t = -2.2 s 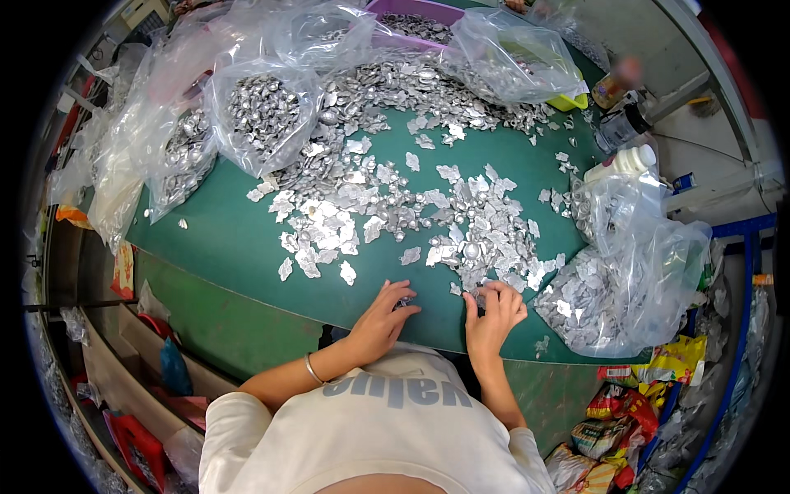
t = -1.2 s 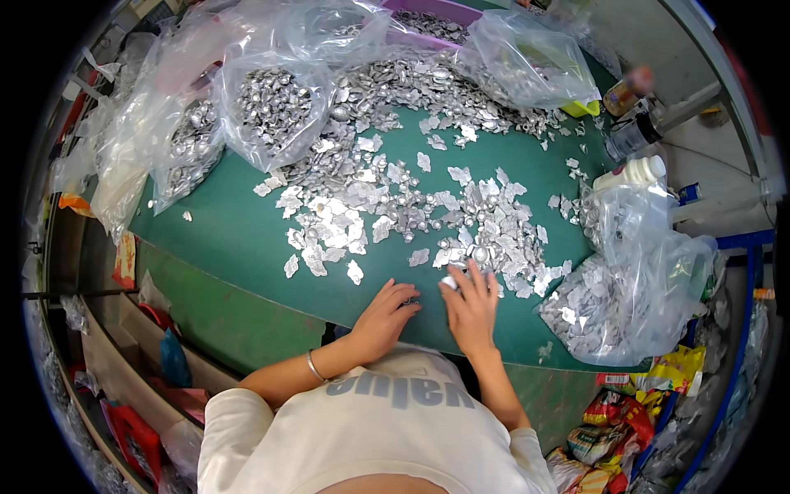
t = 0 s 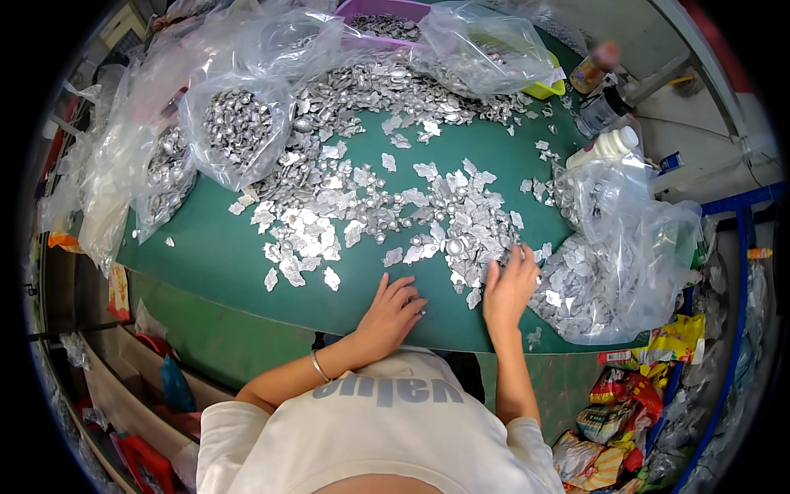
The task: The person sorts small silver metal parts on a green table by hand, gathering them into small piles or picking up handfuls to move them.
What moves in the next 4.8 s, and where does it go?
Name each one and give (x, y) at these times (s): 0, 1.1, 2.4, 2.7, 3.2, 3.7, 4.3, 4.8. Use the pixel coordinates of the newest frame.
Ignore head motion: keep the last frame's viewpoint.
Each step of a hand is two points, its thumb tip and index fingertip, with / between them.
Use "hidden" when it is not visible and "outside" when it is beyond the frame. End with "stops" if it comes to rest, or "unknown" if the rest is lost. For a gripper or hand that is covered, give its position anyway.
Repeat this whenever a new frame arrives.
first handful of small rounded silver parts: hidden (423, 296) hidden hidden (411, 306) (406, 305) (365, 351) (345, 358)
left hand: (414, 320)/(425, 302) (418, 320)/(432, 305) (445, 299)/(453, 284) (465, 280)/(471, 267) (399, 307)/(408, 293) (372, 344)/(389, 344) (367, 317)/(387, 329) (358, 341)/(364, 353)
right hand: (493, 265)/(511, 249) (479, 254)/(497, 239) (503, 252)/(515, 240) (511, 241)/(515, 240) (440, 297)/(447, 296) (410, 310)/(413, 279) (378, 372)/(363, 362) (360, 217)/(364, 182)

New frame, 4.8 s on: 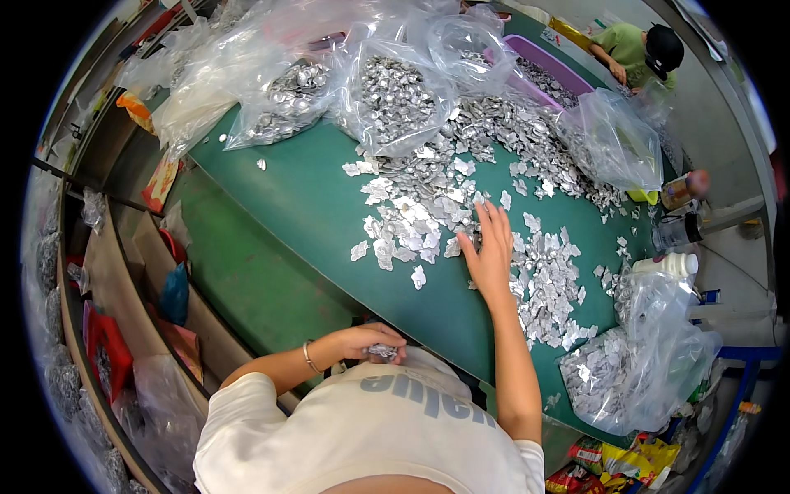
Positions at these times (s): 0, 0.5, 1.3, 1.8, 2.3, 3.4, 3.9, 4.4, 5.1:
first handful of small rounded silver parts: (381, 352) (401, 286) (461, 194) (626, 139) hidden hidden hidden hidden hidden
left hand: (401, 342)/(401, 355) (404, 263)/(420, 267) (464, 175)/(476, 176) (621, 87)/(618, 96) (519, 249)/(532, 242) (418, 271)/(435, 259) (443, 257)/(463, 242) (442, 281)/(450, 272) (449, 263)/(465, 256)
right hand: (460, 235)/(478, 206) (453, 308)/(458, 282) (457, 308)/(458, 299) (466, 307)/(469, 296) (509, 295)/(519, 281) (466, 297)/(481, 266) (468, 310)/(471, 286) (468, 301)/(472, 278) (464, 292)/(468, 275)

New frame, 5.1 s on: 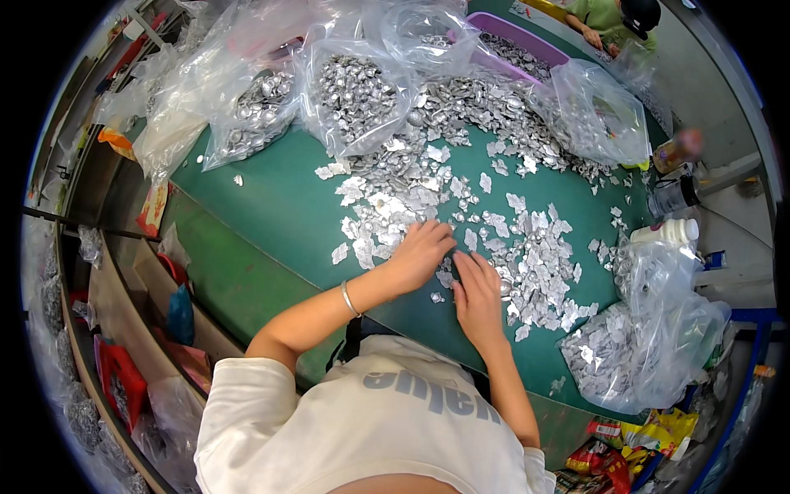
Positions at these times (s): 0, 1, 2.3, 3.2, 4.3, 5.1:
left hand: (437, 253)/(452, 245) (430, 270)/(444, 258) (468, 248)/(477, 233) (478, 247)/(481, 237) (478, 253)/(480, 241) (464, 227)/(471, 215)
right hand: (454, 282)/(456, 264) (470, 301)/(472, 287) (493, 281)/(497, 282) (513, 250)/(518, 243) (493, 284)/(494, 280) (487, 283)/(489, 281)

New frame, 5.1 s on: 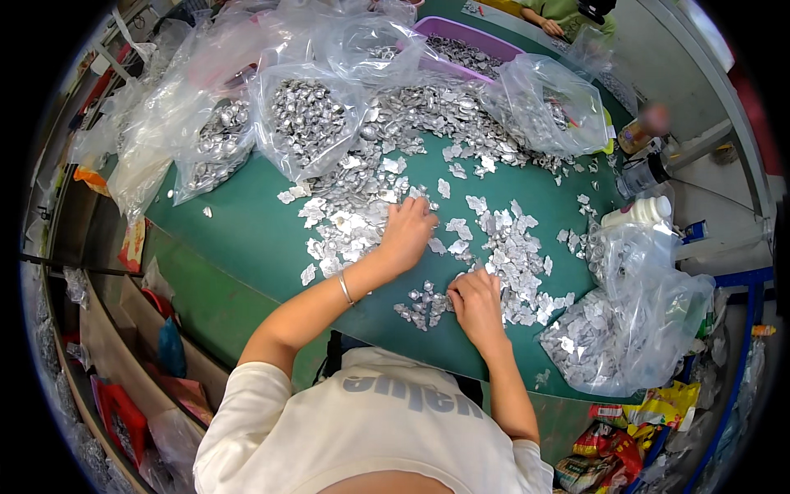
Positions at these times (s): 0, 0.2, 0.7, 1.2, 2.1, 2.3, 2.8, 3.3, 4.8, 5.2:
left hand: (429, 233)/(433, 221) (430, 234)/(434, 225) (423, 297)/(436, 288) (439, 329)/(451, 313) (435, 317)/(449, 298) (434, 318)/(448, 299) (430, 317)/(443, 299) (443, 330)/(454, 305) (341, 228)/(349, 226) (303, 164)/(311, 152)
right hand: (456, 287)/(457, 284) (493, 249)/(499, 242) (450, 301)/(454, 288) (475, 292)/(479, 277) (450, 318)/(460, 299) (445, 321)/(454, 304) (440, 318)/(451, 305) (500, 305)/(503, 305) (451, 304)/(450, 296) (454, 306)/(453, 301)

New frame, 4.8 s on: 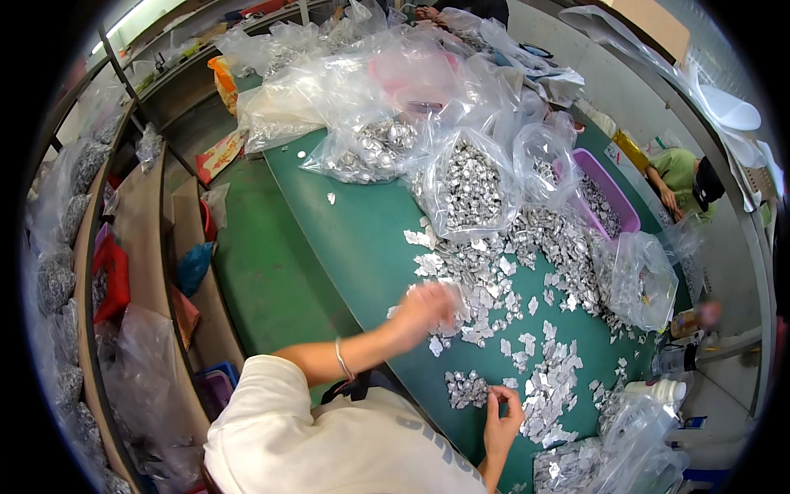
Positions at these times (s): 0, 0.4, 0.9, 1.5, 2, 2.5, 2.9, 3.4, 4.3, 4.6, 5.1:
left hand: (450, 293)/(456, 294) (452, 225)/(460, 217) (482, 353)/(495, 343) (494, 328)/(499, 318) (492, 326)/(497, 321) (468, 383)/(474, 379) (480, 330)/(491, 321) (465, 385)/(478, 375) (446, 338)/(458, 330) (465, 318)/(468, 311) (460, 376)/(468, 367)
right hand: (489, 396)/(492, 389) (489, 399)/(491, 395) (538, 376)/(561, 370) (513, 327)/(523, 312) (488, 365)/(496, 357) (502, 341)/(509, 335) (486, 350)/(494, 343) (518, 315)/(526, 308) (473, 371)/(476, 368) (487, 361)/(489, 357) (491, 373)/(492, 365)

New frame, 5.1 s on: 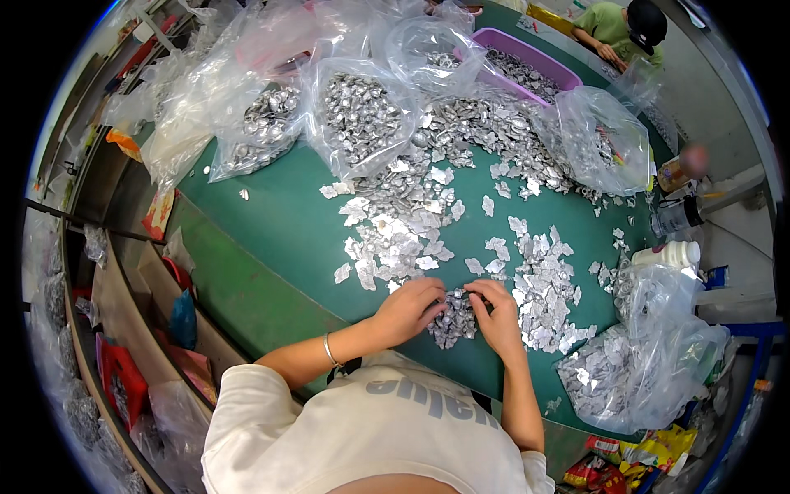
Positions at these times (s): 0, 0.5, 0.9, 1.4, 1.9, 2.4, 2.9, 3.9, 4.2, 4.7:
left hand: (441, 310)/(444, 299) (447, 308)/(455, 289) (433, 213)/(435, 199) (428, 213)/(435, 203) (437, 216)/(441, 215) (438, 307)/(463, 285) (413, 295)/(419, 282) (445, 316)/(461, 294) (415, 344)/(423, 331) (421, 353)/(442, 365)
right hand: (472, 295)/(469, 287) (449, 237)/(458, 232) (456, 262)/(461, 252) (451, 219)/(453, 208) (465, 261)/(464, 255) (462, 301)/(463, 278) (470, 302)/(472, 285) (455, 320)/(466, 288) (437, 341)/(446, 305) (440, 356)/(453, 327)

